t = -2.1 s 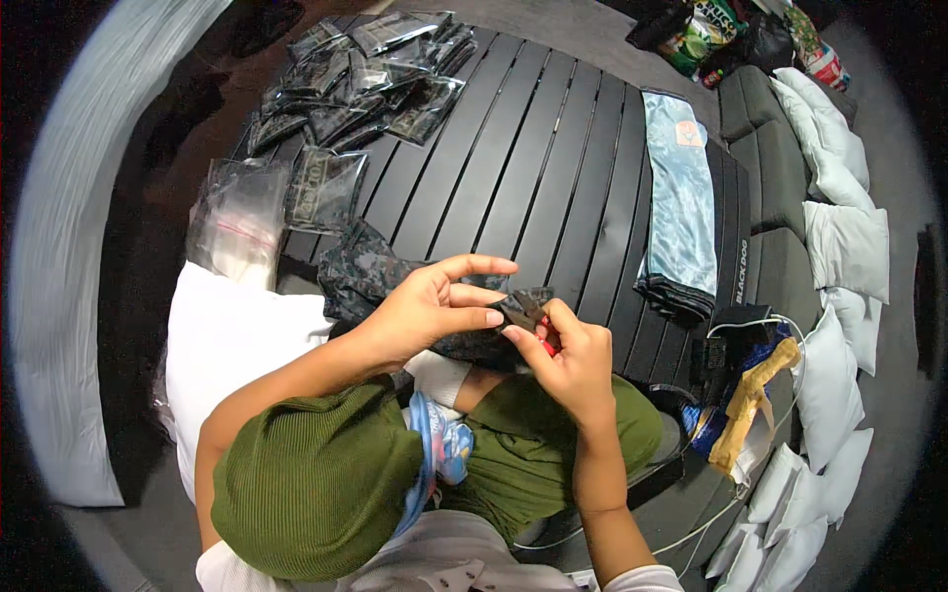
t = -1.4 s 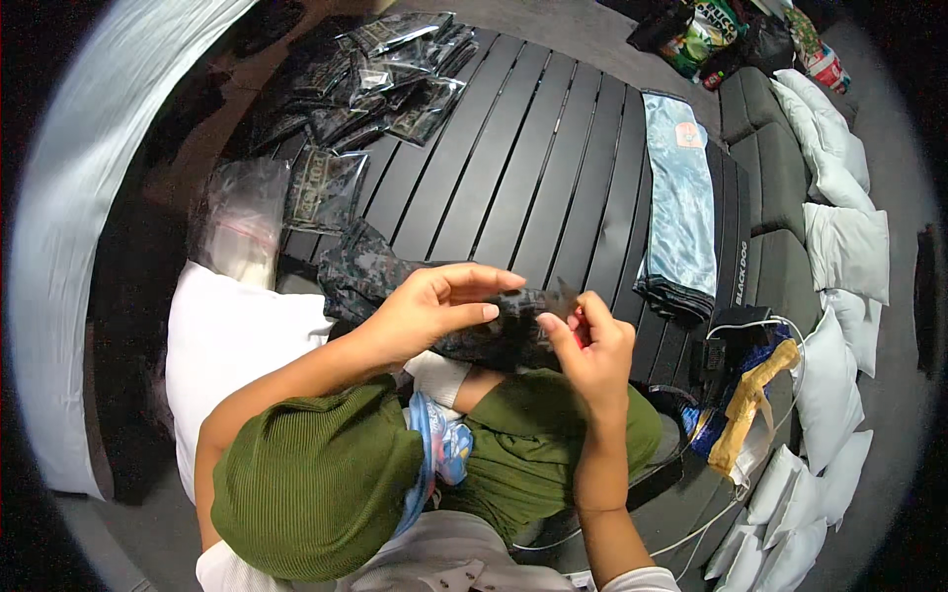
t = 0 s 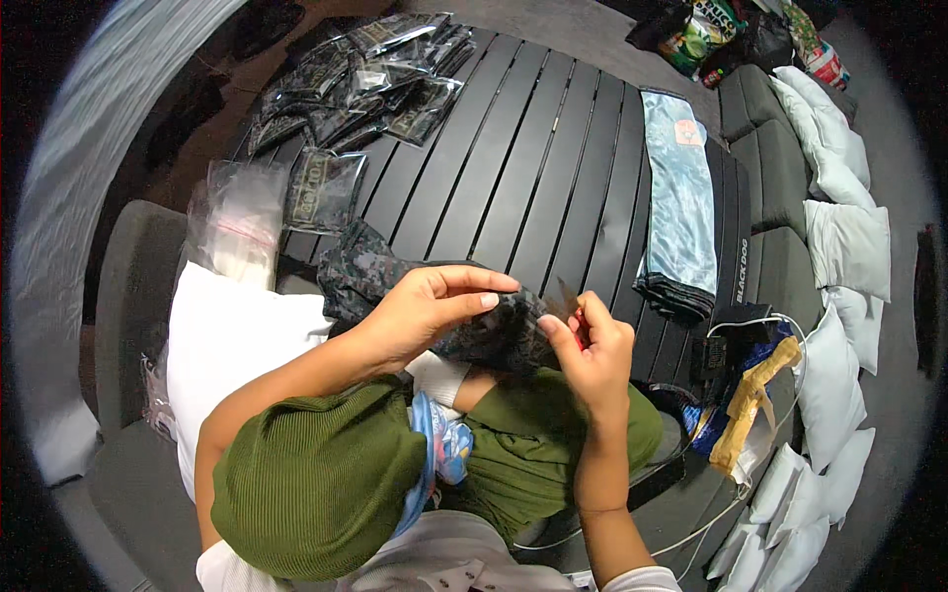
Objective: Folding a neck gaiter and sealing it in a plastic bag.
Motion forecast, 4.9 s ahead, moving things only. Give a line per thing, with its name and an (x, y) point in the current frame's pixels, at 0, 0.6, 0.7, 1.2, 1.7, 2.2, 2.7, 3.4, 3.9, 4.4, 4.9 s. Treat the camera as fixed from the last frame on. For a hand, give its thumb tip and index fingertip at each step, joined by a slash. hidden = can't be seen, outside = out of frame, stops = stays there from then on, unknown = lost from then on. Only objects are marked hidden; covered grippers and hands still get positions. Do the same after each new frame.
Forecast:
red thread snips: (573, 323) (542, 332) (542, 332) (539, 334) (545, 339) (542, 336) (573, 328) (542, 337) (577, 327) (543, 346) (544, 348)
left hand: (492, 304)/(509, 284) (491, 312)/(507, 285) (491, 313)/(509, 283) (490, 315)/(508, 286) (493, 314)/(508, 269) (492, 314)/(505, 269) (496, 307)/(506, 259) (495, 302)/(504, 258) (494, 302)/(503, 256) (492, 304)/(493, 277) (493, 302)/(494, 277)
right hand: (539, 318)/(573, 327) (513, 330)/(551, 337) (513, 330)/(550, 338) (513, 330)/(551, 339) (519, 333)/(556, 338) (514, 327)/(552, 341) (542, 320)/(576, 333) (515, 333)/(553, 341) (545, 320)/(580, 336) (517, 343)/(556, 349) (516, 345)/(559, 354)

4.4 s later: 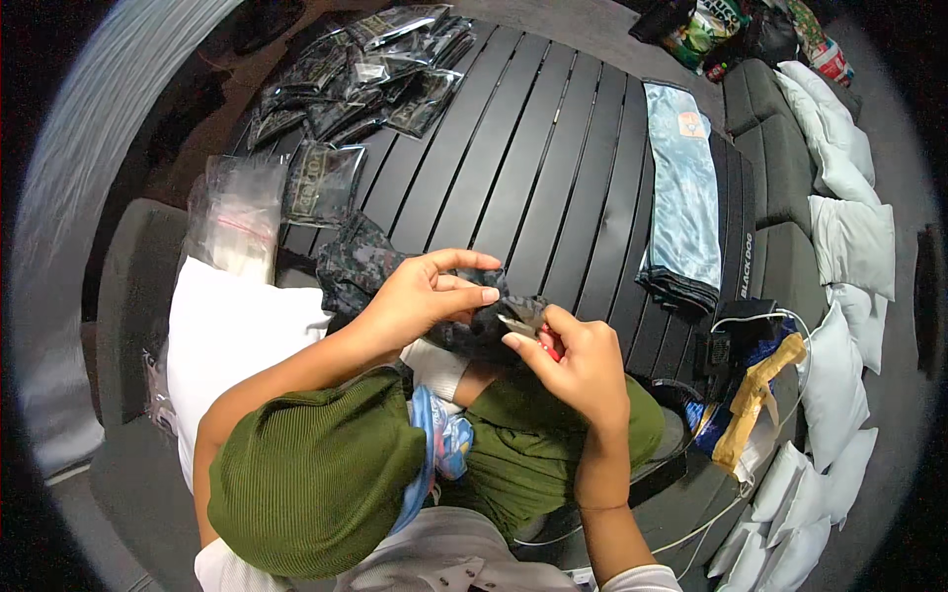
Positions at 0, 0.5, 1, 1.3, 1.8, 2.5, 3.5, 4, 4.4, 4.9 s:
red thread snips: (544, 340) (545, 342) (545, 344) (545, 346) (544, 346) (569, 332) (565, 314) (549, 316) (559, 322) (536, 342)
left hand: (491, 296)/(494, 269) (493, 295)/(494, 269) (493, 292)/(493, 265) (494, 291)/(491, 267) (495, 293)/(492, 270) (486, 299)/(508, 293) (499, 337)/(519, 300) (498, 341)/(518, 310) (486, 324)/(501, 307) (482, 338)/(496, 322)
right hand: (517, 337)/(557, 343) (516, 339)/(561, 349) (515, 346)/(562, 352) (517, 347)/(564, 353) (514, 348)/(561, 355) (541, 334)/(578, 337) (523, 323)/(519, 325) (534, 314)/(529, 331) (540, 324)/(544, 331) (513, 345)/(546, 350)

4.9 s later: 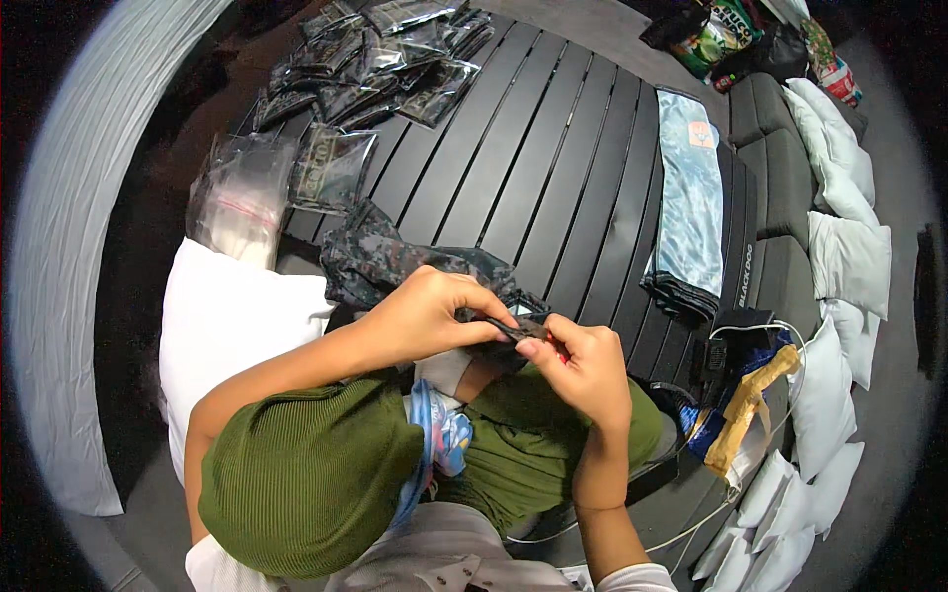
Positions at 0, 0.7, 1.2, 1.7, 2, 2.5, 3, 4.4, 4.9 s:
dark camouflage neck gaiter: (415, 263) (415, 263) (416, 264) (416, 265) (414, 265) (412, 265) (413, 268) (497, 295) (690, 83)
red thread snips: (547, 342) (539, 346) (535, 343) (543, 344) (592, 315) (536, 345) (531, 349) (640, 298) (634, 317)
left hand: (494, 336)/(508, 320) (488, 334)/(502, 317) (487, 335)/(497, 319) (493, 339)/(499, 324) (498, 342)/(508, 325) (491, 341)/(499, 326) (491, 348)/(501, 331) (523, 241)/(552, 226) unknown
right hand: (524, 344)/(556, 350) (507, 349)/(552, 356) (502, 346)/(553, 353) (515, 341)/(561, 351) (569, 307)/(599, 326) (506, 353)/(550, 352) (502, 355)/(550, 358) (624, 305)/(637, 300) (625, 324)/(640, 320)

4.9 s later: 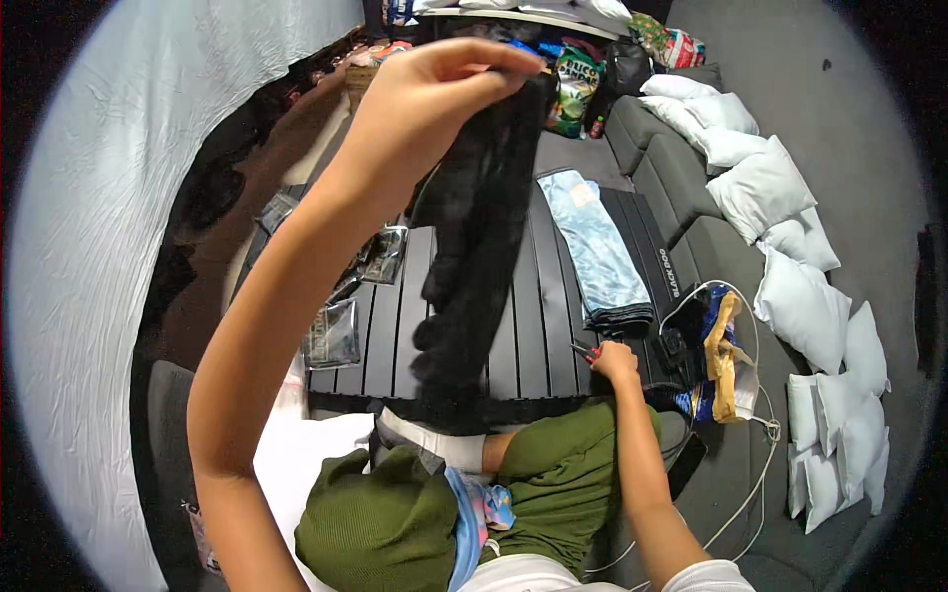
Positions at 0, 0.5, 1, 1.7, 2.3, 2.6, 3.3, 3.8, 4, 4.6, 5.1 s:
dark camouflage neck gaiter: (477, 237) (458, 311) (469, 335) (469, 334) (481, 262) (524, 266) (452, 362) (452, 365) (458, 348) (463, 350) (452, 343)
left hand: (510, 81)/(531, 67) (346, 282)/(346, 265) (381, 353)/(379, 340) (375, 362)/(376, 350) (332, 236)/(341, 228) (437, 241)/(427, 220) (343, 337)/(331, 336) (348, 337)/(339, 329) (324, 331)/(318, 317) (314, 343)/(315, 337) (282, 316)/(284, 307)
right hand: (591, 365)/(603, 357) (594, 307)/(565, 311) (576, 303)/(575, 322) (575, 333)/(578, 318) (672, 221)/(663, 208) (639, 233)/(631, 219) (530, 357)/(539, 340) (545, 315)/(555, 323) (579, 300)/(591, 302) (601, 297)/(607, 286) (603, 298)/(601, 286)

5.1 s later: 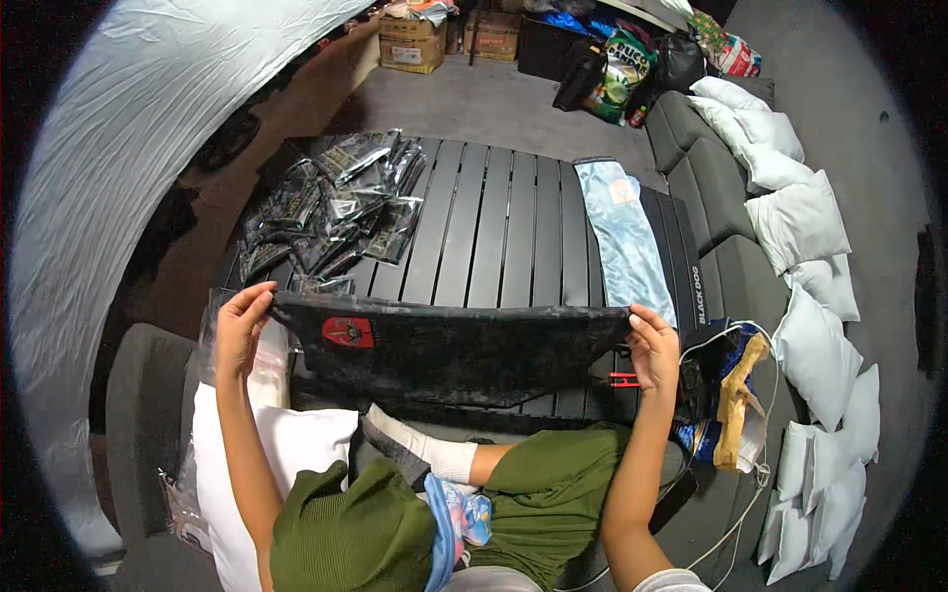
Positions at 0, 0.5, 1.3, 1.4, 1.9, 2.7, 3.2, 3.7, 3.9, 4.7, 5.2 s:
dark camouflage neck gaiter: (456, 352) (465, 346) (460, 344) (466, 338) (494, 252) (485, 334) (466, 256) (477, 335) (476, 283) (461, 332) (472, 342)
left hand: (266, 295)/(270, 284) (278, 306)/(277, 284) (288, 262)/(296, 252) (296, 258)/(304, 254) (295, 230)/(304, 230) (326, 288)/(329, 293) (286, 273)/(292, 273) (312, 275)/(316, 283) (318, 224)/(322, 224) (330, 353)/(329, 354) (334, 339)/(336, 341)
right hand: (632, 321)/(632, 307) (643, 317)/(644, 298) (666, 326)/(663, 316) (668, 324)/(664, 314) (702, 300)/(698, 292) (644, 321)/(642, 318) (660, 298)/(657, 294) (652, 291)/(651, 288) (647, 251)/(643, 246) (622, 374)/(620, 374) (618, 348)/(615, 346)

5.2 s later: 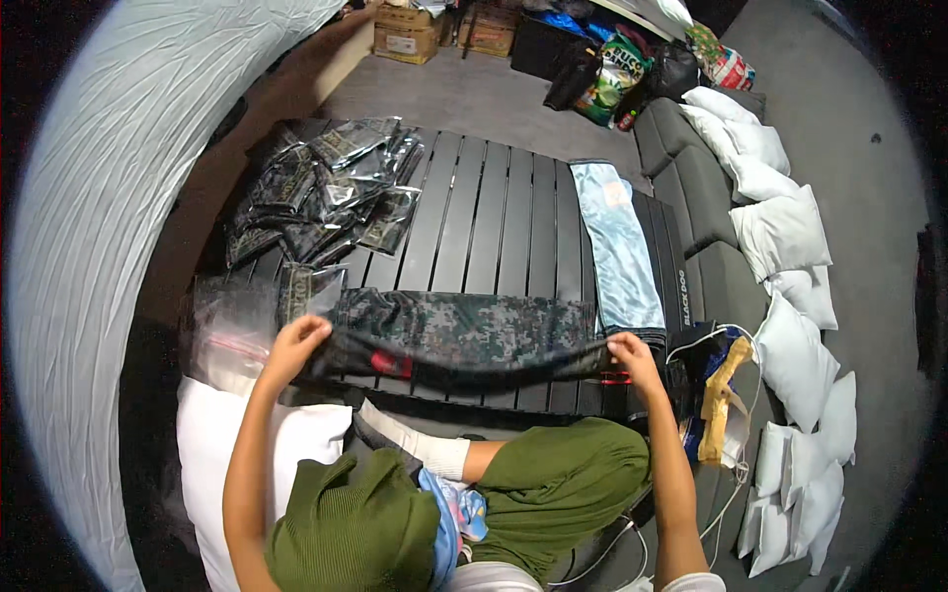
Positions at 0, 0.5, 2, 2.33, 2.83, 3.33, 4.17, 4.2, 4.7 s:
dark camouflage neck gaiter: (468, 337) (472, 334) (449, 312) (448, 312) (454, 311) (464, 348) (468, 322) (464, 323) (445, 330)
left hand: (327, 331)/(328, 332) (363, 304)/(359, 301) (319, 273)/(316, 275) (319, 279)/(315, 278) (327, 327)/(318, 331) (310, 335)/(306, 314) (344, 303)/(324, 292) (343, 304)/(323, 293) (379, 235)/(373, 226)
right hand: (609, 347)/(606, 345) (589, 318)/(591, 314) (580, 288)/(583, 289) (577, 284)/(582, 284) (570, 328)/(578, 334) (602, 331)/(600, 327) (581, 337)/(592, 344) (579, 338)/(591, 345) (521, 416)/(531, 415)

